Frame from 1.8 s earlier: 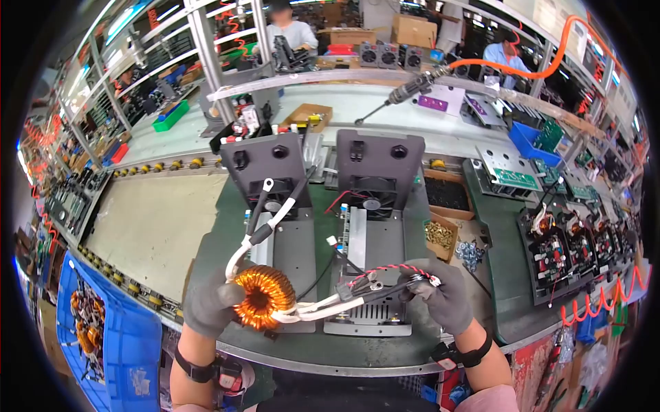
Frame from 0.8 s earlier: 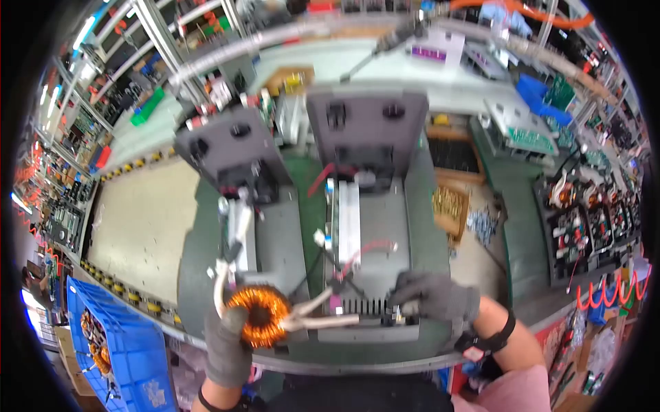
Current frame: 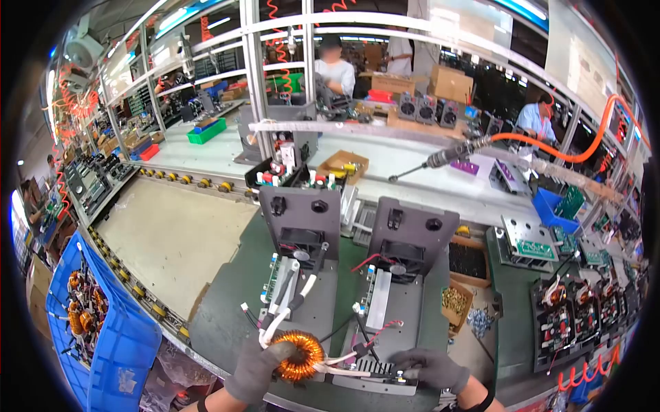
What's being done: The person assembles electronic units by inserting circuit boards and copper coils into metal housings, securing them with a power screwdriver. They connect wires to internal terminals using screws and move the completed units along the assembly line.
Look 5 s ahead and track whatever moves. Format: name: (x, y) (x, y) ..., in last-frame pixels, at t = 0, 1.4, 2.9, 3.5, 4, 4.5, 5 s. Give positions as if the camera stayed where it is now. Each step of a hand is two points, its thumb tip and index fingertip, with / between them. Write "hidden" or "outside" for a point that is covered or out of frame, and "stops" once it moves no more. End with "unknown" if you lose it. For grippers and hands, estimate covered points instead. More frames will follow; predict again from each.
copper coil with white leads: (297, 355) (490, 364) (403, 351) (408, 350) (412, 349) (421, 343) (409, 343)
gray metal housing with fan: (397, 288) (397, 288) (397, 288) (397, 288) (405, 285) (441, 299) (433, 310)
left hand: (286, 345)/(295, 341) (481, 377)/(476, 334) (388, 358)/(397, 328) (401, 351)/(404, 334) (400, 355)/(409, 335) (404, 354)/(411, 319) (286, 312)/(282, 281)
right hand: (402, 372)/(395, 364) (452, 352)/(451, 324) (429, 371)/(427, 353) (370, 391)/(372, 386) (434, 253)/(438, 241) (454, 240)/(458, 230) (459, 336)/(466, 323)

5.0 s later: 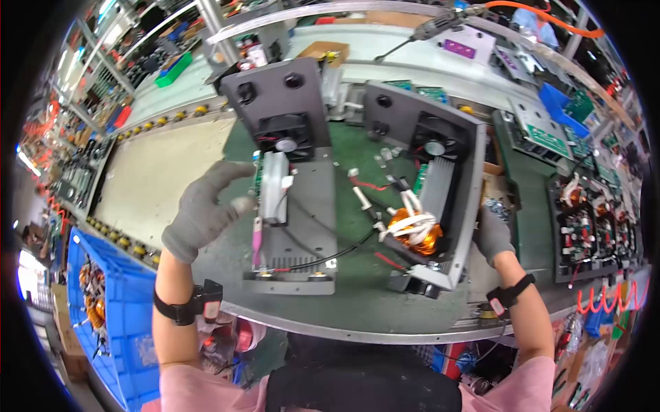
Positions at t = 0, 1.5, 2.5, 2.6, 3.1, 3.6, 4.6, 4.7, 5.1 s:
copper coil with white leads: (415, 231) (415, 231) (415, 231) (415, 231) (415, 231) (415, 231) (399, 217) (403, 210) (415, 237)
gray metal housing with fan: (438, 185) (438, 185) (438, 185) (438, 185) (438, 185) (438, 185) (454, 185) (454, 185) (476, 208)
green work pallet: (351, 232) (356, 226) (349, 218) stops
small silver bolt: hidden (520, 302) (392, 314) (393, 313) hidden hidden hidden hidden hidden
black cable with white connector: (330, 257) (330, 257) (284, 254) (291, 252) (315, 230) (316, 241) stops
left hand: (257, 211)/(250, 176) (212, 232)/(199, 233) (230, 264)/(250, 270) (251, 271)/(271, 262) (267, 249)/(280, 230) (253, 264)/(259, 250) (309, 303)/(330, 278) (296, 307)/(315, 282) (264, 294)/(275, 279)
right hand: (473, 229)/(479, 214) (504, 304)/(521, 288) (381, 316)/(398, 305) (383, 316)/(400, 304) (359, 307)/(361, 293) (366, 305)/(371, 287) (478, 253)/(470, 231) (474, 262)/(467, 251) (463, 279)/(462, 280)

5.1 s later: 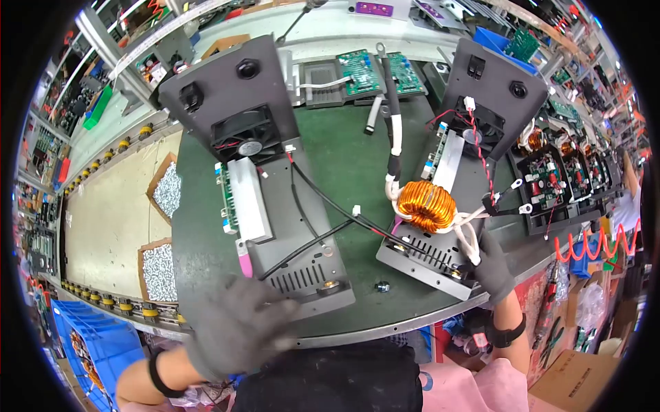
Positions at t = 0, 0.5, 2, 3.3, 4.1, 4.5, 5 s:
gray metal housing with fan: (464, 170) (457, 183) (452, 180) stops
small silver bolt: hidden hidden hidden (508, 254) (522, 244) (519, 250) (528, 247)
black cable with white connector: (307, 245) (307, 245) (307, 245) hidden hidden (191, 258) (158, 233)
left hand: (281, 325)/(288, 305) (308, 322)/(311, 283) (453, 279)/(454, 271) (398, 241)/(408, 225) (244, 241)/(241, 230) (249, 258)/(251, 247) (121, 172)/(120, 173)
right hand: (468, 242)/(465, 242) (438, 262)/(441, 254) (440, 282)/(425, 264) (518, 260)/(507, 236) (529, 257)/(527, 226) (526, 263)/(522, 232) (533, 257)/(532, 229)

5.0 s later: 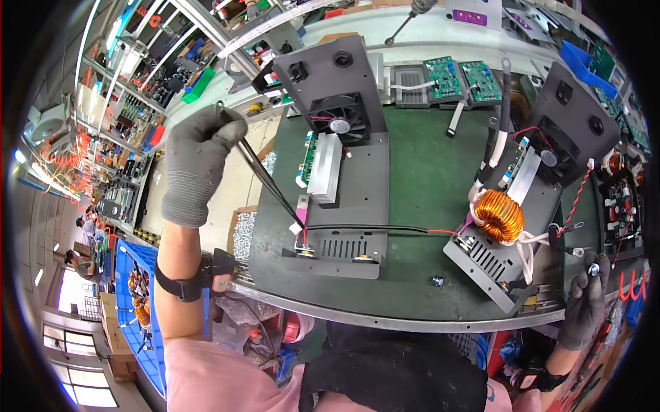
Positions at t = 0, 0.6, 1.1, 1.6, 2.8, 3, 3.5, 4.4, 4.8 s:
black cable with white connector: (266, 180) (266, 234) (294, 277) (242, 245) hidden hidden hidden hidden hidden
left hand: (240, 127)/(238, 128) (231, 202)/(232, 209) (251, 271)/(271, 280) (145, 219)/(163, 193) (487, 284)/(495, 281) (476, 286)/(494, 278) (504, 280)/(507, 266) (518, 272)/(528, 267) (507, 282)/(519, 271)
right hand: (595, 282)/(600, 252) (596, 277)/(599, 251) (594, 278)/(597, 251) (598, 284)/(601, 257) (528, 276)/(536, 254) (528, 276)/(537, 255) (523, 290)/(526, 275) (517, 291)/(517, 271) (509, 287)/(510, 272)

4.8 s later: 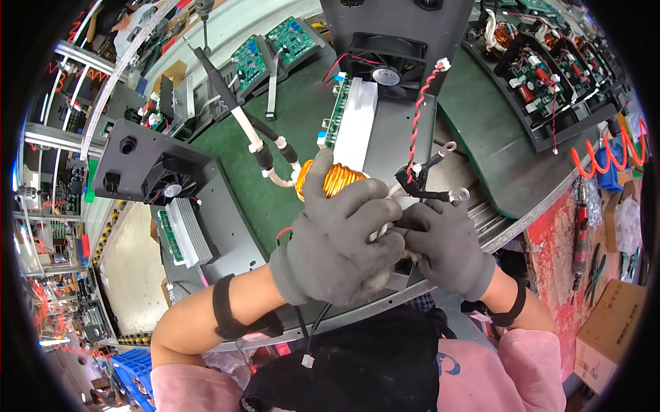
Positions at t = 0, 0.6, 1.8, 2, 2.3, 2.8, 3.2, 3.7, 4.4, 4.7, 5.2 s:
copper coil with white leads: (332, 181) (329, 183) (328, 182) (328, 182) (328, 182) (329, 182) (328, 182) (332, 176) (324, 202) stops
small silver bolt: (313, 282) (313, 282) (313, 282) (313, 282) (313, 282) (313, 282) (313, 282) (313, 282) (313, 282) (290, 288) (244, 297)
left hand: (377, 262)/(382, 247) (371, 274)/(374, 261) (372, 276)/(390, 255) (374, 276)/(373, 259) (371, 276)/(389, 255) (372, 276)/(386, 256) (372, 278)/(382, 257) (358, 255)/(398, 238) (157, 286)/(152, 267) (156, 297)/(153, 288) (158, 234)/(160, 231)
right hand: (401, 253)/(391, 237) (397, 259)/(384, 242) (385, 247)/(379, 234) (390, 249)/(385, 237) (381, 245)/(383, 234) (380, 247)/(382, 228) (393, 231)/(385, 205) (392, 259)/(380, 239) (344, 342)/(339, 313) (318, 294)/(305, 281) (324, 292)/(297, 289)

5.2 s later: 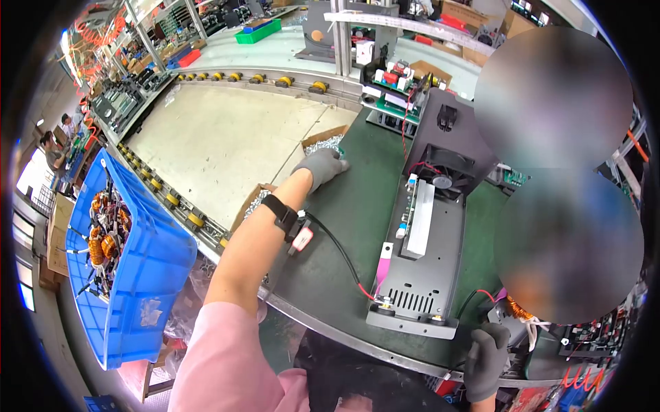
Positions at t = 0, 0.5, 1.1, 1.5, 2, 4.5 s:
gray metal housing with fan: (433, 211) (433, 211) (433, 211) (437, 217) (434, 214) (464, 214)
small silver bolt: (485, 318) (483, 304) (469, 294) (443, 306) (408, 315) hidden
black cable with white connector: (338, 247) (338, 247) (352, 232) (364, 238) (354, 231) hidden
left hand: (338, 161)/(334, 159) (414, 257)/(428, 246) (446, 293)/(460, 287) (330, 232)/(326, 193) (319, 250)/(311, 207) (59, 191)/(42, 182)
right hand: (477, 347)/(476, 335) (477, 313)/(481, 291) (473, 300)/(462, 286) (440, 308)/(444, 295) (403, 316)/(410, 304) (493, 305)/(497, 287)

